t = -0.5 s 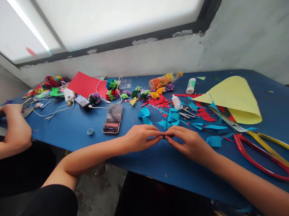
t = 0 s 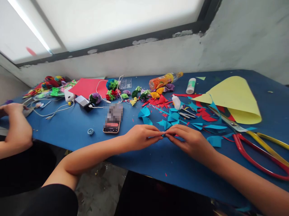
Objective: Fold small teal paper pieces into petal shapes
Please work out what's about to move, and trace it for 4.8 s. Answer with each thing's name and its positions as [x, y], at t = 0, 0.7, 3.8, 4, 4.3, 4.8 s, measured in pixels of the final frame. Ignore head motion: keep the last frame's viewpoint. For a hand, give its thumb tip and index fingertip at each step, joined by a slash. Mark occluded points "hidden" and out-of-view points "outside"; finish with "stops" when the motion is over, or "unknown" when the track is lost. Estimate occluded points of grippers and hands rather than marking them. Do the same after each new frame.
small teal paper piece: [164, 136] [163, 137] [153, 120] [150, 119] [150, 118] hidden
left hand: [162, 138]/[167, 135] [161, 139]/[161, 137] [148, 119]/[152, 117] [145, 118]/[151, 116] [147, 118]/[150, 116] [152, 120]/[151, 112]

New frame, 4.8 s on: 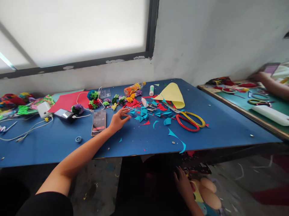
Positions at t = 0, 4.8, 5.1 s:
left hand: [130, 116]/[129, 110] [130, 122]/[132, 120] [132, 122]/[129, 113]
right hand: [175, 172]/[174, 167] [134, 126]/[131, 123] [132, 122]/[130, 120]

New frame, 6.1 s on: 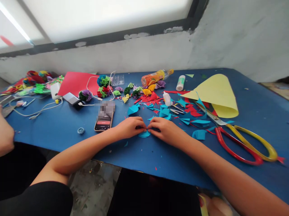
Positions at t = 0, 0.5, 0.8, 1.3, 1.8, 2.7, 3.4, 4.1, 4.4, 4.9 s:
small teal paper piece: [144, 134] [144, 134] [144, 134] [144, 135] [146, 133] [153, 129] [157, 119] [157, 121] [157, 120] [155, 119]
left hand: [145, 130]/[146, 130] [145, 129]/[145, 130] [145, 130]/[144, 131] [145, 130]/[146, 130] [142, 137]/[146, 132] [155, 124]/[151, 125] [157, 120]/[154, 119] [156, 123]/[155, 122] [156, 119]/[155, 119] [155, 118]/[155, 115]
right hand: [149, 129]/[147, 129] [150, 129]/[150, 131] [152, 129]/[151, 131] [151, 130]/[151, 131] [154, 133]/[155, 136] [155, 122]/[156, 123] [159, 118]/[155, 117] [160, 121]/[157, 122] [159, 120]/[159, 119] [158, 117]/[156, 118]

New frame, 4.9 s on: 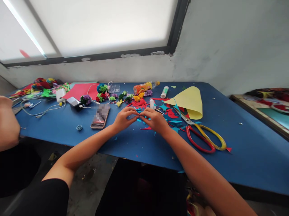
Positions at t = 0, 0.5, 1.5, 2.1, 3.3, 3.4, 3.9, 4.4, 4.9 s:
left hand: [138, 116]/[139, 114] [138, 115]/[140, 113] [139, 115]/[139, 118] [139, 117]/[139, 119] [138, 116]/[141, 114] [139, 116]/[141, 115] [139, 116]/[140, 116] [140, 120]/[136, 120] [139, 118]/[139, 118]

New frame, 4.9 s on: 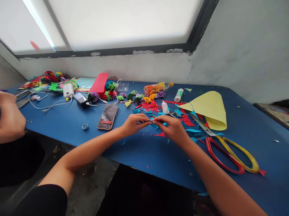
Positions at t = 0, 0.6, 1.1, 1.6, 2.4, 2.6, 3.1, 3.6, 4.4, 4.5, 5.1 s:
small teal paper piece: [152, 120] [152, 120] [151, 124] [150, 125] [151, 124] [150, 122] [149, 135] stops
left hand: [152, 124]/[151, 124] [152, 122]/[152, 123] [153, 129]/[147, 128] [153, 132]/[145, 129] [151, 123]/[150, 121] [150, 124]/[149, 120] [150, 132]/[151, 126] [146, 135]/[148, 132] [145, 133]/[146, 134] [145, 134]/[146, 134] [144, 139]/[145, 135]
right hand: [154, 121]/[152, 122] [154, 121]/[152, 123] [153, 125]/[151, 128] [152, 127]/[149, 129] [153, 122]/[152, 124] [153, 122]/[153, 125] [151, 131]/[149, 129] [151, 134]/[149, 135] [152, 132]/[150, 134] [152, 132]/[149, 134] [155, 135]/[154, 137]

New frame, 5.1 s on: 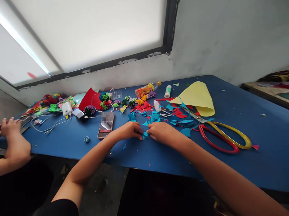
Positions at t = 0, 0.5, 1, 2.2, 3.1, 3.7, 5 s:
small teal paper piece: [145, 135] [142, 134] [143, 128] [144, 124] [145, 125] [144, 125] [143, 121]
left hand: [143, 139]/[143, 135] [144, 130]/[143, 131] [144, 126]/[143, 127] [144, 123]/[144, 122] [145, 128]/[146, 125] [146, 127]/[143, 127] [146, 127]/[143, 119]
right hand: [152, 133]/[151, 135] [146, 130]/[147, 131] [145, 124]/[145, 126] [146, 123]/[146, 125] [147, 123]/[146, 125] [146, 124]/[145, 127] [145, 121]/[145, 118]

